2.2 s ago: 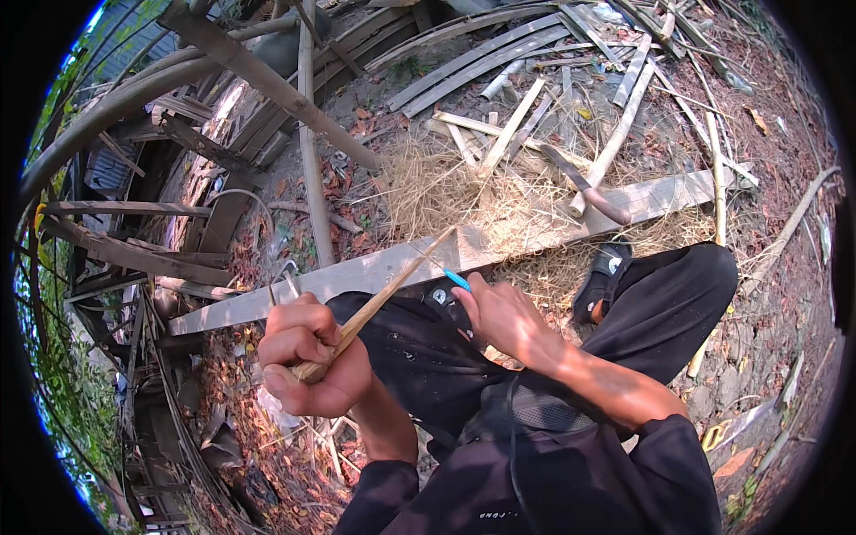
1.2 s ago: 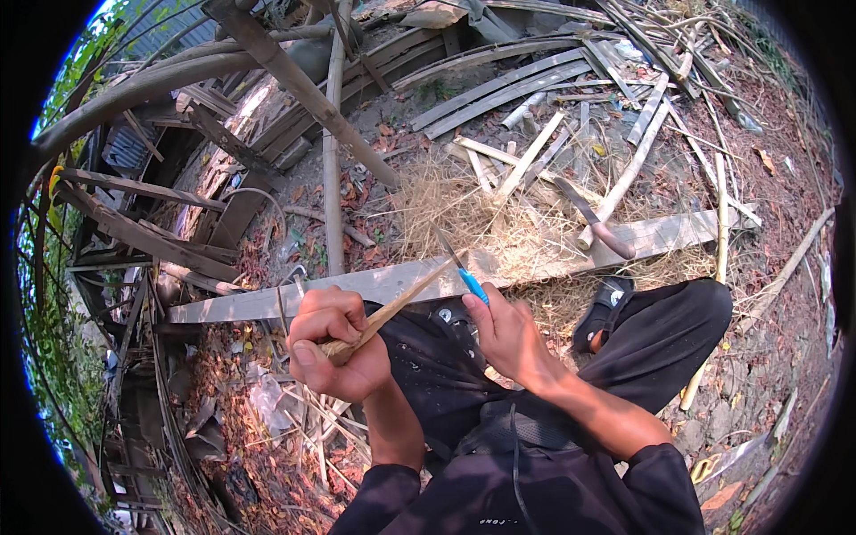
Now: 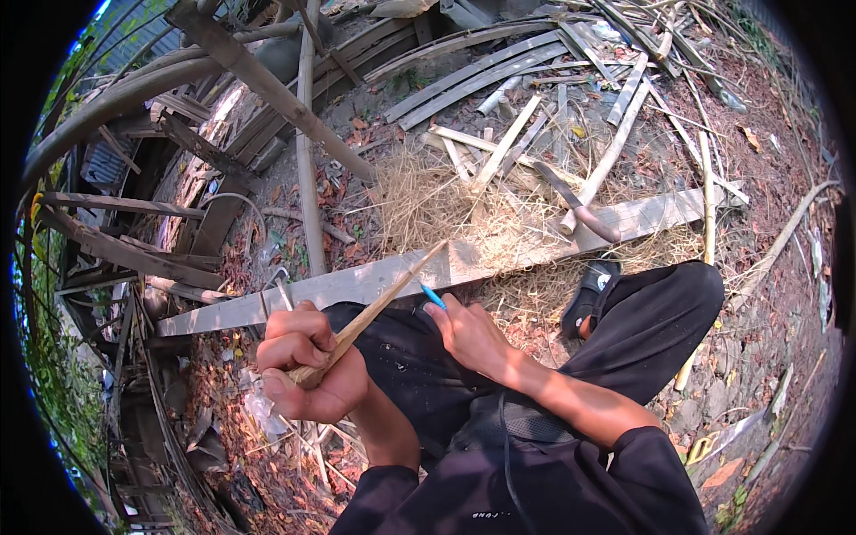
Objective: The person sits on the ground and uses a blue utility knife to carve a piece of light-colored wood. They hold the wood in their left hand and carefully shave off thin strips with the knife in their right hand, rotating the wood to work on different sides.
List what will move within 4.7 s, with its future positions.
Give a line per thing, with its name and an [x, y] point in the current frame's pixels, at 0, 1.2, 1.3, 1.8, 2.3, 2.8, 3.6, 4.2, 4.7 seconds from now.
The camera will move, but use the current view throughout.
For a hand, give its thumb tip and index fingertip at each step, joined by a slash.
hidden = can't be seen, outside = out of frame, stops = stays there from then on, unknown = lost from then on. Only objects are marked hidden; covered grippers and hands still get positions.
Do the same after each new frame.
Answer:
light-colored wooden stick: [368, 316] [362, 329] [366, 335] [361, 325] [370, 328] [359, 327] [349, 311] [367, 313] [359, 309]
blue utility knife: [433, 297] [440, 292] [443, 297] [446, 294] [445, 297] [430, 302] [413, 287] [466, 281] [457, 285]
left hand: [264, 378]/[308, 354] [271, 396]/[317, 375] [276, 403]/[318, 380] [267, 395]/[310, 371] [273, 394]/[321, 365] [262, 381]/[308, 348] [253, 346]/[298, 320] [261, 374]/[310, 342] [244, 370]/[287, 337]
right hand: [436, 310]/[449, 307] [454, 312]/[457, 285] [458, 314]/[461, 290] [446, 309]/[459, 314] [446, 309]/[459, 308] [430, 312]/[447, 312] [417, 303]/[433, 302] [461, 291]/[476, 295] [452, 293]/[465, 295]

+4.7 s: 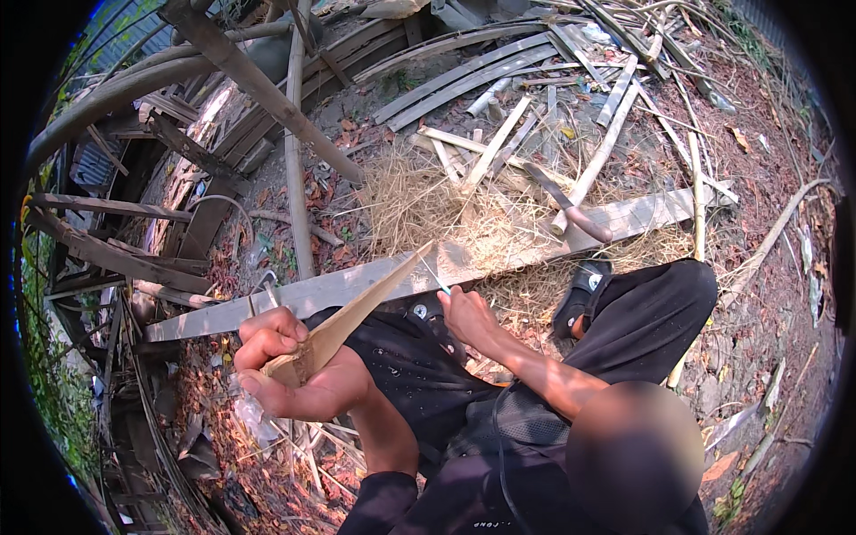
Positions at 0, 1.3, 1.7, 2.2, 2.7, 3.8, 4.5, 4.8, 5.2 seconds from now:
light-colored wooden stick: [352, 316] [337, 314] [338, 315] [345, 311] [354, 311] [341, 298] [339, 261] [377, 265] [349, 305]
blue utility knife: [445, 289] [413, 291] [447, 277] [450, 281] [425, 283] [462, 245] [419, 289] [427, 275] [493, 252]
left hand: [236, 382]/[279, 347] [228, 383]/[268, 359] [231, 387]/[277, 367] [233, 400]/[290, 379] [243, 412]/[301, 396] [212, 395]/[252, 365] [286, 240]/[284, 250] [347, 267]/[340, 266] [266, 350]/[261, 320]
right hand: [441, 298]/[454, 300] [416, 295]/[432, 295] [437, 285]/[454, 288] [447, 283]/[459, 290] [439, 281]/[447, 287] [462, 253]/[470, 265] [435, 315]/[445, 314] [433, 295]/[442, 300] [492, 276]/[487, 292]

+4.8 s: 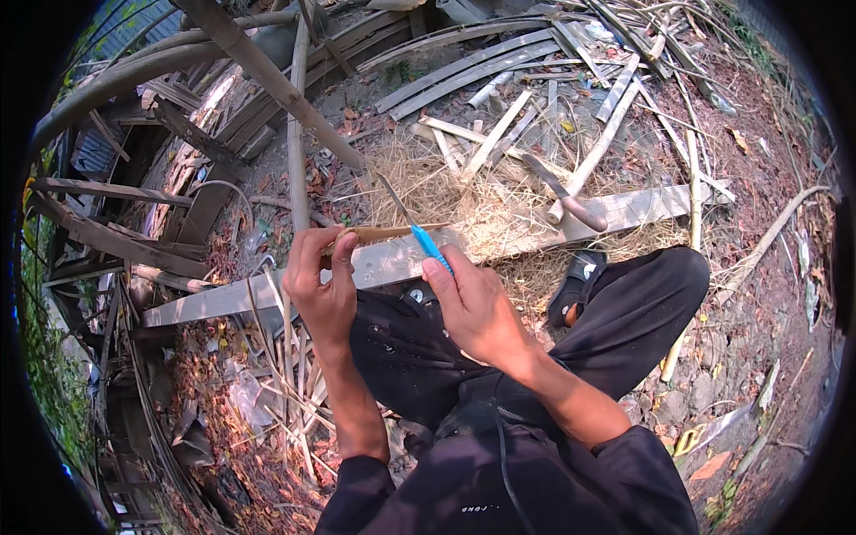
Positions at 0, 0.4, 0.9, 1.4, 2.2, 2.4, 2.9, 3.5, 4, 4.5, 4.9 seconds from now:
light-colored wooden stick: [380, 234] [353, 263] [363, 275] [398, 270] [392, 269] [385, 269] [399, 276] [411, 275] [411, 270] [392, 265] [381, 268]
blue utility knife: [428, 245] [493, 224] [379, 326] [413, 315] [380, 333] [430, 306] [436, 293] [429, 309] [467, 269] [458, 269] [426, 270]
left hand: [351, 235]/[344, 234] [269, 301]/[266, 275] [286, 321]/[281, 294] [317, 316]/[302, 286] [310, 316]/[297, 294] [291, 307]/[286, 300] [306, 333]/[295, 310] [312, 321]/[304, 299] [300, 321]/[297, 306] [280, 293]/[284, 299] [266, 289]/[275, 300]
right hand: [433, 263]/[442, 271] [491, 246]/[486, 265] [397, 353]/[411, 340] [421, 341]/[441, 340] [401, 360]/[426, 349] [429, 335]/[450, 331] [444, 319]/[464, 318] [448, 318]/[467, 321] [456, 288]/[469, 293] [454, 280]/[465, 287] [429, 289]/[444, 286]

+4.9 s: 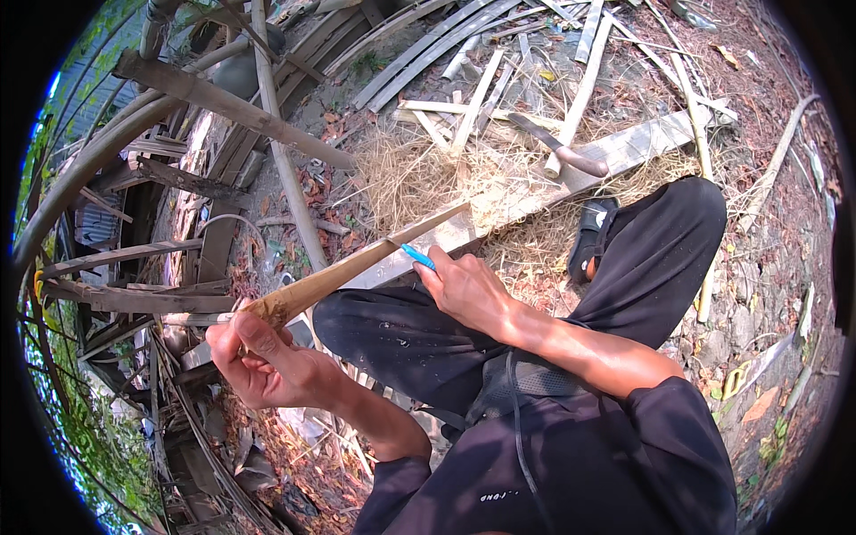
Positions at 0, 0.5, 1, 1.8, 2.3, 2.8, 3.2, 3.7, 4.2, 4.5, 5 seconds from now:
light-colored wooden stick: [345, 270] [333, 280] [355, 285] [354, 284] [362, 296] [368, 287] [365, 288] [366, 294] [370, 296] [357, 304] [347, 297]
blue utility knife: [417, 255] [486, 239] [422, 265] [424, 258] [408, 270] [450, 239] [436, 257] [435, 252] [422, 266] [412, 276] [400, 256]
left hand: [238, 318]/[253, 325] [240, 314]/[253, 326] [244, 361]/[264, 332] [251, 346]/[257, 338] [265, 376]/[294, 348] [258, 384]/[286, 350] [251, 387]/[282, 356] [263, 394]/[294, 363] [268, 399]/[297, 366] [276, 383]/[307, 353] [258, 335]/[283, 313]
right hand: [424, 274]/[440, 267] [485, 247]/[496, 252] [437, 269]/[449, 262] [430, 267]/[443, 259] [425, 270]/[443, 273] [444, 252]/[464, 254] [435, 260]/[452, 254] [431, 263]/[458, 283] [418, 275]/[448, 287] [420, 277]/[449, 290] [414, 254]/[440, 272]

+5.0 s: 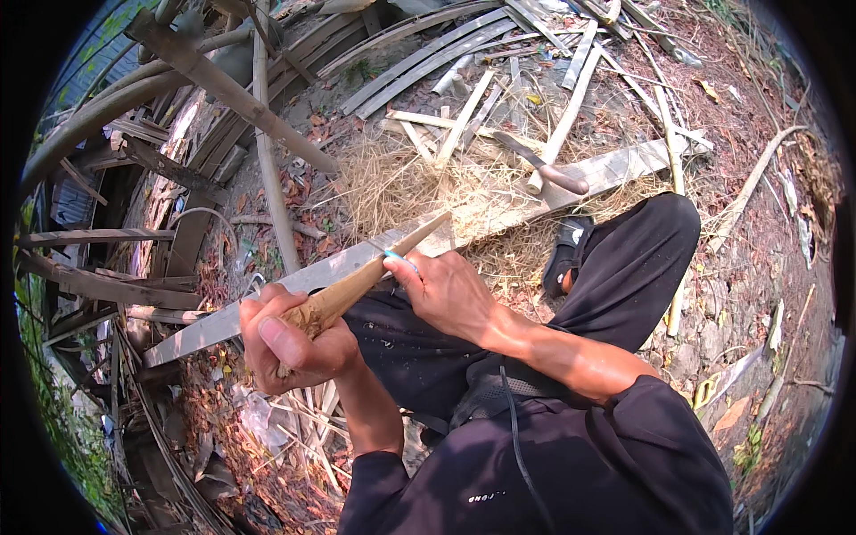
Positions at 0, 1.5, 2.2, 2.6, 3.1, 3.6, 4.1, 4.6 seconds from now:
light-colored wooden stick: [360, 281] [367, 271] [394, 272] [398, 267] [394, 274] [392, 271] [378, 266] [383, 263]
blue utility knife: [393, 255] [417, 267] [465, 266] [419, 275] [474, 247] [484, 265] [439, 241] [429, 254]
left hand: [261, 314]/[287, 295] [284, 358]/[303, 310] [307, 375]/[332, 350] [325, 391]/[335, 363] [315, 383]/[337, 357] [301, 390]/[320, 363] [256, 387]/[285, 365] [277, 393]/[305, 373]
right hand: [410, 254]/[431, 275] [416, 271]/[433, 288] [458, 257]/[476, 280] [433, 278]/[443, 295] [476, 249]/[490, 272] [473, 265]/[491, 280] [444, 244]/[461, 270] [438, 252]/[461, 281]

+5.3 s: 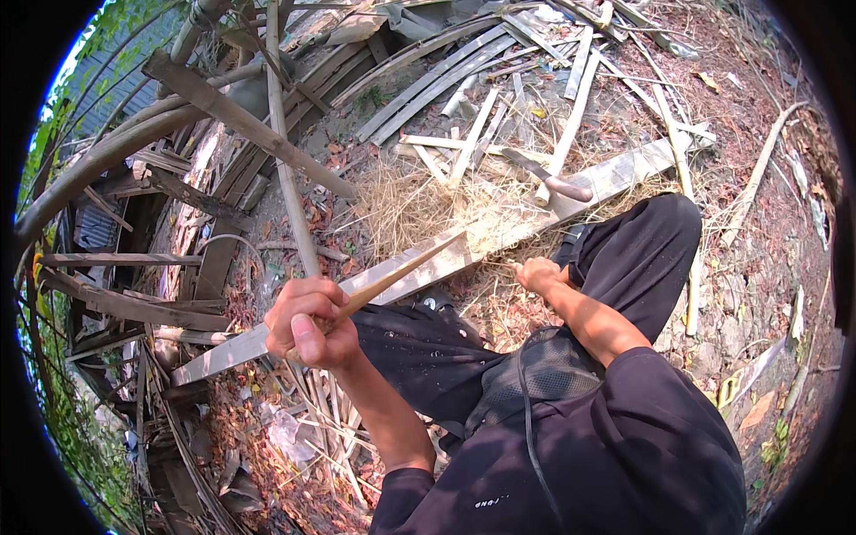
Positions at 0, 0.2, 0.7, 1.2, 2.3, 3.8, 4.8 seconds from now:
light-colored wooden stick: [380, 285] [386, 298] [368, 302] [407, 281] [381, 282] [388, 277] [368, 282]
blue utility knife: [516, 266] [462, 242] [429, 261] [430, 285] [429, 297] [449, 265] [454, 253]
left hand: [294, 320]/[323, 309] [308, 362]/[331, 342] [285, 350]/[314, 335] [329, 349]/[353, 328] [299, 363]/[326, 340] [293, 357]/[319, 336] [234, 354]/[267, 345]
right hand: [502, 256]/[514, 260] [470, 248]/[484, 269] [455, 269]/[469, 278] [440, 287]/[455, 303] [427, 303]/[454, 308] [449, 262]/[471, 281] [466, 272]/[463, 259]

